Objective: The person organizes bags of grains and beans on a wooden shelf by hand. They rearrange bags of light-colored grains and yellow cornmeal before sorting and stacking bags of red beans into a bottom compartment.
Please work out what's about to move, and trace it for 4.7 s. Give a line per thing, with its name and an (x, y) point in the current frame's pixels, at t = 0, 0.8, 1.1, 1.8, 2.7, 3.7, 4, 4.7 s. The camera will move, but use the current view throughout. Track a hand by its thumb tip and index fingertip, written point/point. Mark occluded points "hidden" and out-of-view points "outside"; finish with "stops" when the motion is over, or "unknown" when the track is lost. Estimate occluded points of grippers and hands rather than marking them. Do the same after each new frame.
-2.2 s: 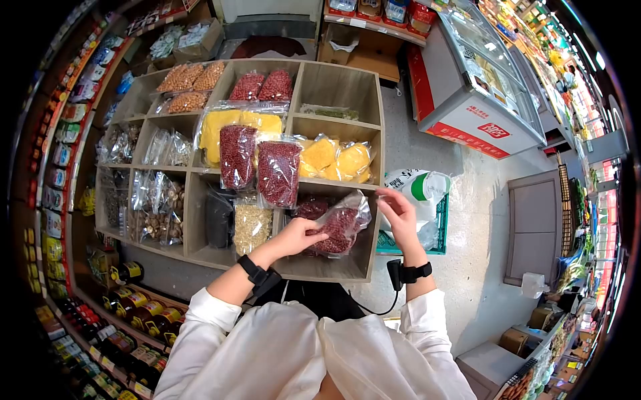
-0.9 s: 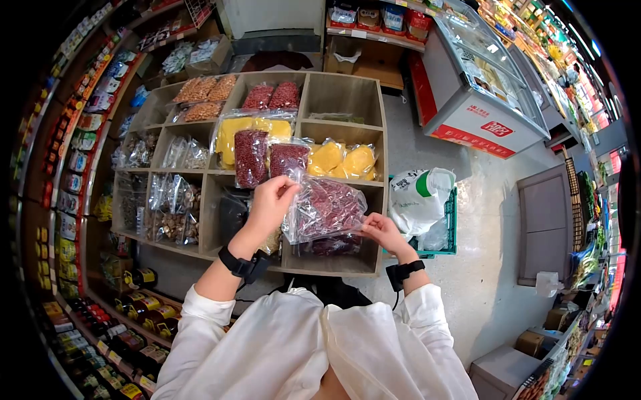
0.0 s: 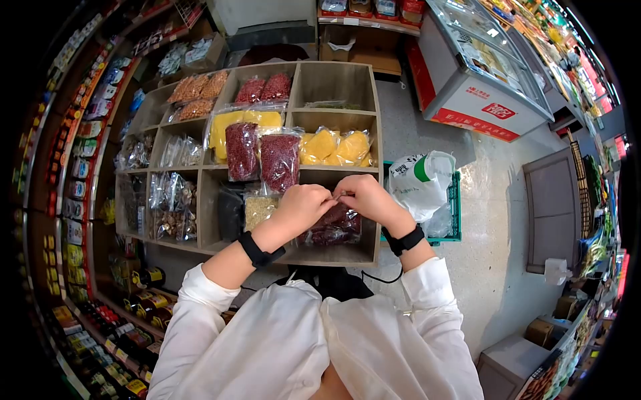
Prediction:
clear bag of red beans: (329, 216) (314, 219) (307, 222) (304, 222) (305, 223) (301, 213) (302, 213) (308, 214)
clear bag of red beans: (330, 237) (330, 237) (330, 237) (322, 232) (320, 219) (330, 222) (330, 222) (337, 218)
left hand: (334, 202)/(328, 198) (304, 232)/(308, 229) (297, 233)/(300, 233) (291, 232)/(301, 209) (291, 235)/(298, 216) (286, 222)/(292, 203) (286, 222)/(291, 203) (301, 229)/(306, 209)
right hand: (344, 198)/(337, 188) (322, 200)/(318, 198) (319, 197)/(313, 193) (326, 226)/(322, 225) (354, 188)/(354, 187) (306, 238)/(308, 237) (310, 239)/(310, 239) (347, 228)/(345, 219)

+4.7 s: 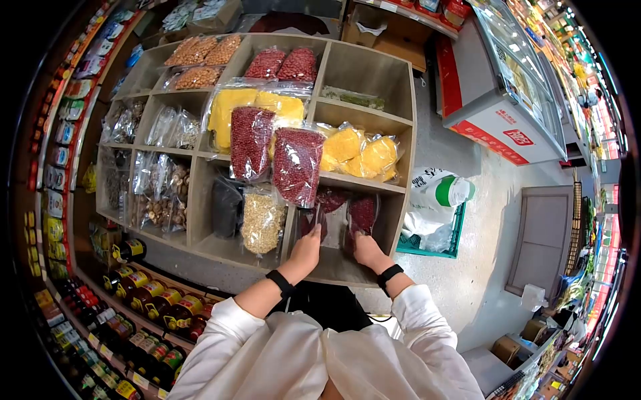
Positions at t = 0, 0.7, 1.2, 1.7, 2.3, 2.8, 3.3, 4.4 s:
clear bag of red beans: (317, 222) (315, 228) (316, 227) (319, 230) (312, 239) stops
clear bag of red beans: (354, 238) (330, 230) (332, 232) (339, 235) (341, 233) (338, 230) (330, 228) (351, 291)
clear bag of red beans: (363, 212) (363, 212) (362, 209) (359, 234) (352, 242) stops
clear bag of red beans: (332, 201) (332, 201) (332, 201) (332, 201) (332, 201) (329, 199) (329, 206) (368, 245)
left hand: (310, 244)/(318, 222) (313, 246)/(318, 231) (319, 240)/(318, 241) (328, 241)/(327, 242) (332, 243)/(332, 242) (333, 248)/(328, 244) (322, 250)/(319, 241) (345, 235)/(332, 229)
right hand: (358, 245)/(357, 235) (324, 251)/(327, 249) (366, 214)/(375, 207) (367, 239)/(370, 240) (353, 242)/(364, 236) (352, 201)/(352, 190) (347, 205)/(345, 207) (409, 244)/(409, 243)

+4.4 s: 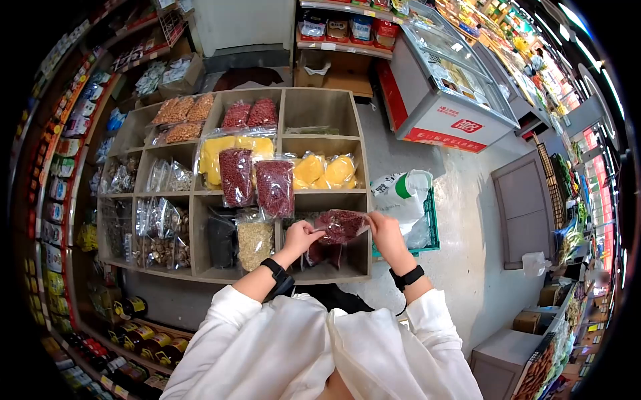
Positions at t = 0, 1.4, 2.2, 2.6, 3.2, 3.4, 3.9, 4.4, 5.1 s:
clear bag of red beans: (340, 226) (336, 218) (318, 210) (325, 197) (332, 198) (335, 198) (351, 222) (361, 234) (348, 246)
left hand: (323, 232)/(313, 230) (333, 202)/(334, 197) (294, 189)/(300, 191) (323, 236)/(309, 202) (314, 234)/(317, 204) (319, 190)/(315, 178) (347, 213)/(347, 211) (338, 233)/(337, 230) (329, 261)/(332, 259)
right hand: (370, 216)/(370, 216) (343, 203)/(344, 198) (333, 236)/(328, 216) (337, 227)/(335, 203) (350, 233)/(341, 204) (353, 228)/(344, 200) (370, 219)/(372, 199) (370, 235)/(374, 238) (351, 252)/(352, 253)

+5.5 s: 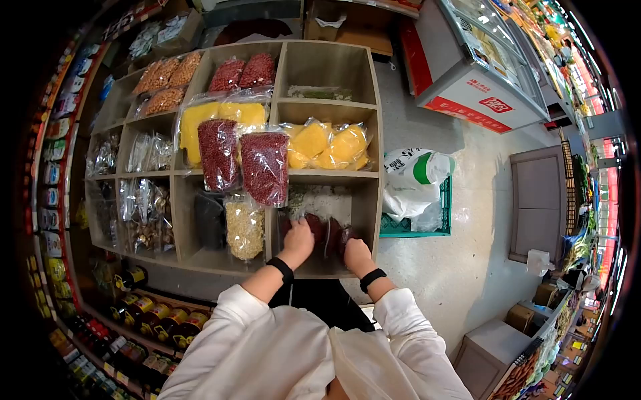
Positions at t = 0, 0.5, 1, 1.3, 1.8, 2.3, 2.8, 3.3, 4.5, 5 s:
clear bag of red beans: (264, 168) (264, 168) (264, 168) (264, 168) (264, 168) (264, 168) (265, 190) (287, 219) (343, 204) (337, 203)
left hand: (311, 231)/(304, 223) (301, 232)/(294, 229) (304, 242)/(299, 239) (321, 237)/(313, 237) (327, 243)/(326, 244) (246, 192)/(236, 190) (270, 201)/(264, 187) (291, 229)/(285, 188) (275, 211)/(275, 202) (256, 212)/(257, 207)
right hand: (349, 247)/(349, 248) (349, 243)/(350, 242) (347, 234)/(348, 231) (347, 240)/(350, 233) (344, 239)/(346, 235) (294, 188)/(298, 184) (276, 207)/(277, 194) (340, 210)/(347, 190) (353, 203)/(353, 204) (347, 205)/(347, 205)

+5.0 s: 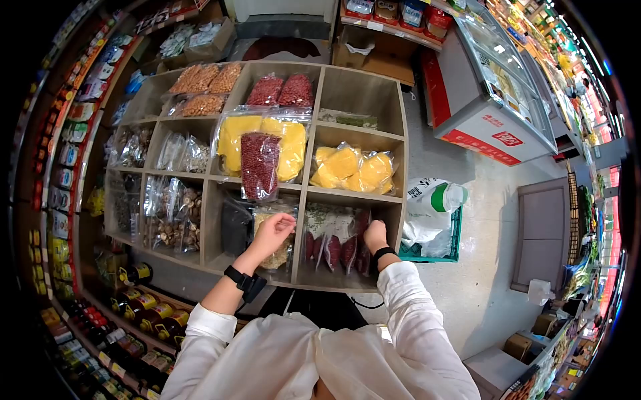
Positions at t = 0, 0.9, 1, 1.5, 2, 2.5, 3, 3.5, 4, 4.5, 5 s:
clear bag of red beans: (259, 165) (260, 165) (260, 165) (258, 167) (284, 205) (341, 237) (349, 226) (337, 221) stops
left hand: (292, 224)/(293, 219) (251, 187)/(255, 190) (253, 187)/(256, 188) (253, 187)/(253, 179) (265, 235)/(263, 210) (309, 236)/(315, 214) (329, 271)/(328, 258) (314, 273)/(318, 263) (303, 270)/(308, 263) (294, 250)/(299, 245) (266, 259)/(270, 257)
right hand: (370, 226)/(370, 226) (369, 222)/(368, 222) (368, 220)/(367, 222) (368, 219)/(373, 217) (344, 186)/(343, 182) (364, 226)/(371, 233) (361, 216)/(365, 221) (341, 212)/(343, 214) (337, 213)/(340, 215) (330, 231)/(330, 233) (307, 239)/(308, 241)

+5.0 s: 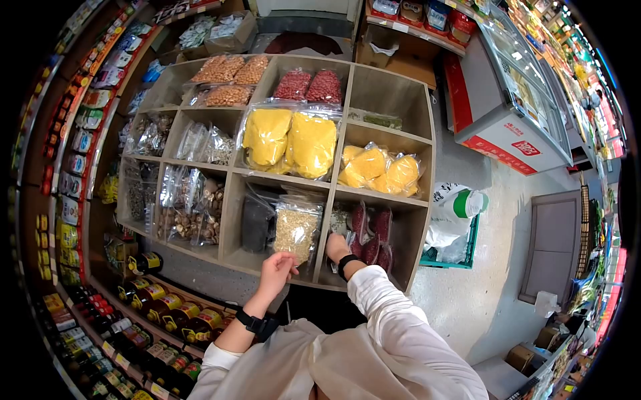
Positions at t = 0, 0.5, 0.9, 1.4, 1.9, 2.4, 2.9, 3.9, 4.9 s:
clear bag of red beans: (334, 246) (338, 224) (338, 214) stops
left hand: (291, 257)/(295, 255) (288, 250)/(293, 248) (304, 256)/(309, 252) (342, 265)/(339, 254) (347, 257)/(342, 253) (340, 257)/(333, 253) (343, 256)/(332, 248) (341, 266)/(335, 259) (341, 262)/(335, 246)
right hand: (330, 238)/(330, 240) (339, 219)/(338, 219) (343, 209)/(343, 211) (338, 249)/(349, 242) (347, 253)/(349, 249) (343, 257)/(347, 249) (350, 252)/(347, 247) (385, 259)/(385, 259) (383, 229)/(390, 221)

